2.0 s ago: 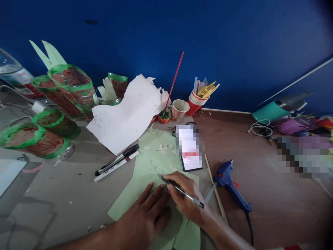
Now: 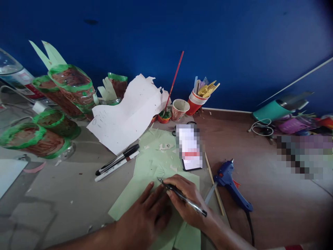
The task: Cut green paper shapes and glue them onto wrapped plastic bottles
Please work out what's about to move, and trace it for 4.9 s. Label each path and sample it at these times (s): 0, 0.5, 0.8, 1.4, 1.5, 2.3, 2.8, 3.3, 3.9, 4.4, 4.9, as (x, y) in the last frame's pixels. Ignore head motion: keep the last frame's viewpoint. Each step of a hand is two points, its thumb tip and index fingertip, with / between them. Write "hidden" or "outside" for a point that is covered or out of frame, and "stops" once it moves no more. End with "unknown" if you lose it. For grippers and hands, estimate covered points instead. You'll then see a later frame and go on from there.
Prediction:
black and clear ballpoint pen: (183, 197) (180, 195) (180, 194) (181, 195) (181, 194) (180, 193) (196, 187) (180, 189) (178, 187) (177, 188) (193, 185)
light green paper sheet: (149, 201) (149, 201) (149, 201) (149, 201) (149, 201) (149, 201) (149, 201) (149, 201) (149, 201) (155, 198) (163, 194)
left hand: (168, 218)/(175, 207) (167, 219)/(175, 208) (168, 221)/(175, 208) (168, 220)/(176, 208) (168, 222)/(175, 208) (167, 219)/(174, 210) (168, 218)/(171, 210) (167, 215)/(173, 210) (163, 212)/(170, 206) (152, 197)/(163, 191) (143, 181)/(153, 167)
right hand: (170, 191)/(163, 184) (167, 188)/(160, 182) (167, 188)/(160, 182) (168, 189)/(161, 183) (167, 189)/(161, 183) (168, 187)/(161, 181) (184, 179)/(177, 165) (172, 183)/(166, 171) (173, 185)/(165, 170) (175, 185)/(165, 171) (184, 179)/(181, 170)

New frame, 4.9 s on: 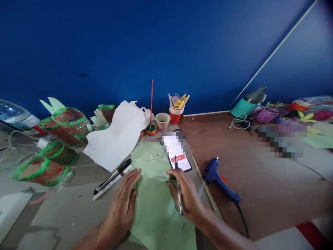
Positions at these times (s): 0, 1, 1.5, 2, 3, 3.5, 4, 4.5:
black and clear ballpoint pen: (178, 186) (188, 181) (185, 188) (176, 209) (182, 185) (165, 206) (166, 198) (168, 200)
light green paper sheet: (152, 199) (152, 185) (139, 187) (150, 207) (140, 177) (145, 182) (147, 181) (149, 183)
left hand: (135, 190)/(141, 176) (135, 185)/(138, 186) (138, 208)/(135, 195) (134, 218)/(135, 216) (147, 188)/(144, 199) (152, 197)/(157, 207) (157, 224)/(155, 227) (135, 190)/(136, 187)
right hand: (171, 182)/(166, 174) (180, 176)/(176, 167) (174, 194)/(169, 172) (164, 230)/(153, 199) (171, 183)/(170, 168) (156, 216)/(148, 194) (166, 200)/(153, 190) (169, 204)/(154, 191)

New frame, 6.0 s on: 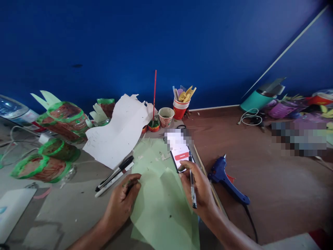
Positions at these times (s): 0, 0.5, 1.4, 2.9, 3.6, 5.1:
black and clear ballpoint pen: (192, 181) (178, 206) (172, 204) (168, 193) (174, 186) (179, 202)
light green paper sheet: (160, 205) (161, 213) (162, 215) (159, 215) (165, 219) (172, 221)
left hand: (139, 182)/(141, 179) (147, 197)/(155, 192) (147, 208)/(155, 192) (150, 211)/(151, 190) (151, 203)/(153, 195) (156, 220)/(162, 215)
right hand: (183, 174)/(180, 165) (167, 204)/(158, 193) (165, 202)/(155, 190) (164, 194)/(155, 180) (175, 182)/(162, 177) (169, 191)/(161, 185)

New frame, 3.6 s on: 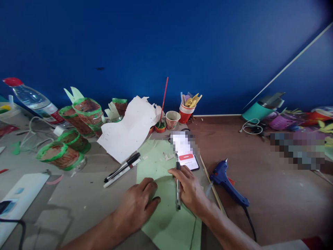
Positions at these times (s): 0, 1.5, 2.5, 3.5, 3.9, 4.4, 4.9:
black and clear ballpoint pen: (178, 182) (184, 194) (175, 197) (174, 196) (179, 193) (179, 190) (178, 194)
light green paper sheet: (169, 212) (176, 213) (185, 215) stops
left hand: (156, 196)/(157, 190) (160, 212)/(166, 208) (156, 193)/(154, 201) (156, 195)/(159, 198) (160, 206)/(164, 200) (152, 215)/(163, 204) (152, 216)/(163, 204)
right hand: (179, 179)/(167, 173) (174, 185)/(167, 179) (174, 191)/(163, 187) (175, 193)/(163, 186) (172, 192)/(166, 175) (168, 186)/(160, 185) (167, 190)/(161, 189)

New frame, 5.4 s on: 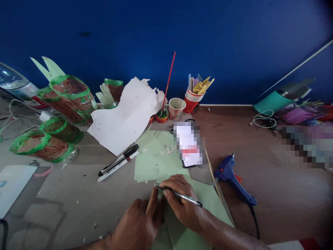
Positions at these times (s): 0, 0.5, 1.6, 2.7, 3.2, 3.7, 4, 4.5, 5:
black and clear ballpoint pen: (179, 195) (179, 196) (180, 196) (183, 196) (189, 189) (188, 190) (184, 193) (182, 194) (181, 194)
right hand: (165, 189)/(159, 189) (166, 189)/(159, 190) (167, 190)/(161, 193) (171, 191)/(165, 197) (173, 183)/(169, 188) (173, 183)/(167, 186) (170, 188)/(163, 188) (167, 189)/(161, 190) (166, 189)/(160, 190)

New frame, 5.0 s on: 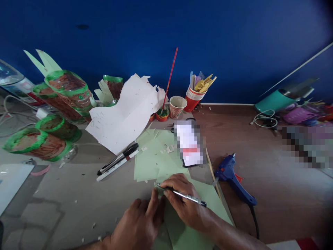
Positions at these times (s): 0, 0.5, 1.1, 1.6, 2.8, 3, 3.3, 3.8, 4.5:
right hand: (166, 189)/(160, 190) (165, 190)/(160, 190) (165, 189)/(159, 189) (165, 190)/(159, 190) (168, 189)/(162, 191) (169, 189)/(163, 192) (170, 189)/(164, 193) (171, 190)/(166, 194) (172, 185)/(165, 187)

